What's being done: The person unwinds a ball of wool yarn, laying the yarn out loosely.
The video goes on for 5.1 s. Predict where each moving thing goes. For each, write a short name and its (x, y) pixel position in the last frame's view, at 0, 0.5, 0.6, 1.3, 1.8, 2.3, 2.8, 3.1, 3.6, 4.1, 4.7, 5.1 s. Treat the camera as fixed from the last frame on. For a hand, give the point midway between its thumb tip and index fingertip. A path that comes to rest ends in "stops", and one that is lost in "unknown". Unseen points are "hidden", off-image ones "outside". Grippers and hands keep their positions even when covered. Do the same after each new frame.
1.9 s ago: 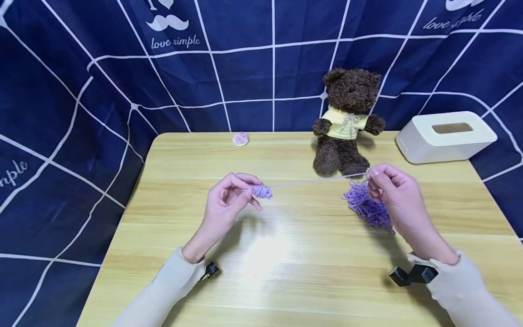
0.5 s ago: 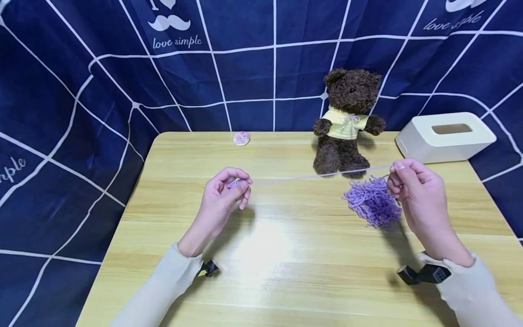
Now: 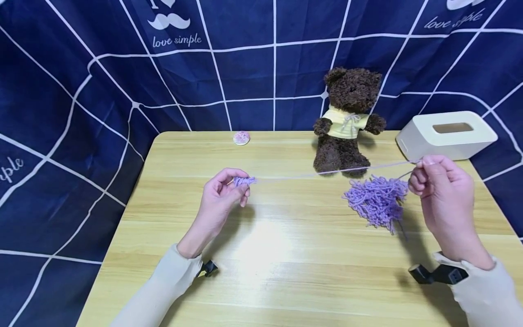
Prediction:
left hand: (255, 183) (251, 183) (250, 183) (244, 180) (243, 179) (246, 178) (253, 180) (257, 181) (258, 180) (254, 182) (252, 181) (249, 180)
right hand: (434, 164) (460, 160) (458, 162) (473, 158) (458, 160) (418, 162) (326, 172) (292, 179) (293, 183) (344, 168) (401, 158) (438, 157)

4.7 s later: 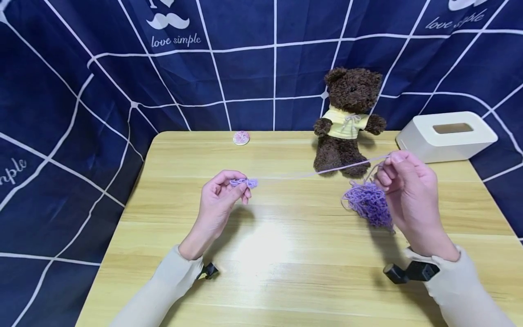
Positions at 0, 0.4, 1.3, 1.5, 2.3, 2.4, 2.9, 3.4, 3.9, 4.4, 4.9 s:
purple wool yarn: (244, 183) (242, 183) (239, 184) (246, 180) (250, 181) (251, 183) (258, 182) (260, 184) (262, 185) (262, 185) (260, 181)
right hand: (401, 161) (438, 160) (462, 165) (466, 164) (469, 163) (449, 163) (346, 174) (282, 188) (277, 201) (283, 194) (312, 174)

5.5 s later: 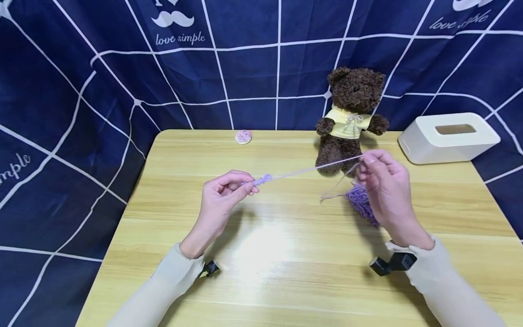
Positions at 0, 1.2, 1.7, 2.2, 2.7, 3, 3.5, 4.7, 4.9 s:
purple wool yarn: (262, 180) (255, 180) (253, 183) (255, 185) (260, 188) (255, 187) (254, 186) (245, 184) (246, 185)
left hand: (260, 183) (252, 183) (250, 182) (256, 183) (261, 183) (258, 184) (255, 185) (250, 181) (249, 180)
right hand: (373, 157) (472, 153) (458, 157) (368, 165) (282, 190) (302, 185) (352, 171) (415, 159) (428, 159)

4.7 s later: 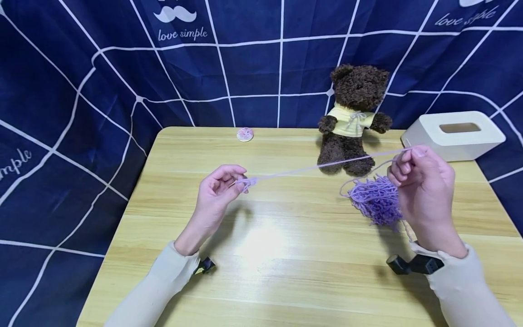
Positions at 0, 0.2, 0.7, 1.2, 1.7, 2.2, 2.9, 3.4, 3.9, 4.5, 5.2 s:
purple wool yarn: (247, 182) (248, 183) (240, 179) (239, 180) (243, 180) (238, 179) (246, 181) (246, 180) (252, 181) (266, 184) hidden
left hand: (252, 179) (251, 178) (248, 177) (246, 176) (244, 175) (243, 176) (241, 176) (245, 175) (252, 176) (253, 175) unknown
right hand: (419, 157) (432, 157) (460, 157) (493, 157) (521, 158) outside outside (438, 156) (338, 168) (299, 196) unknown

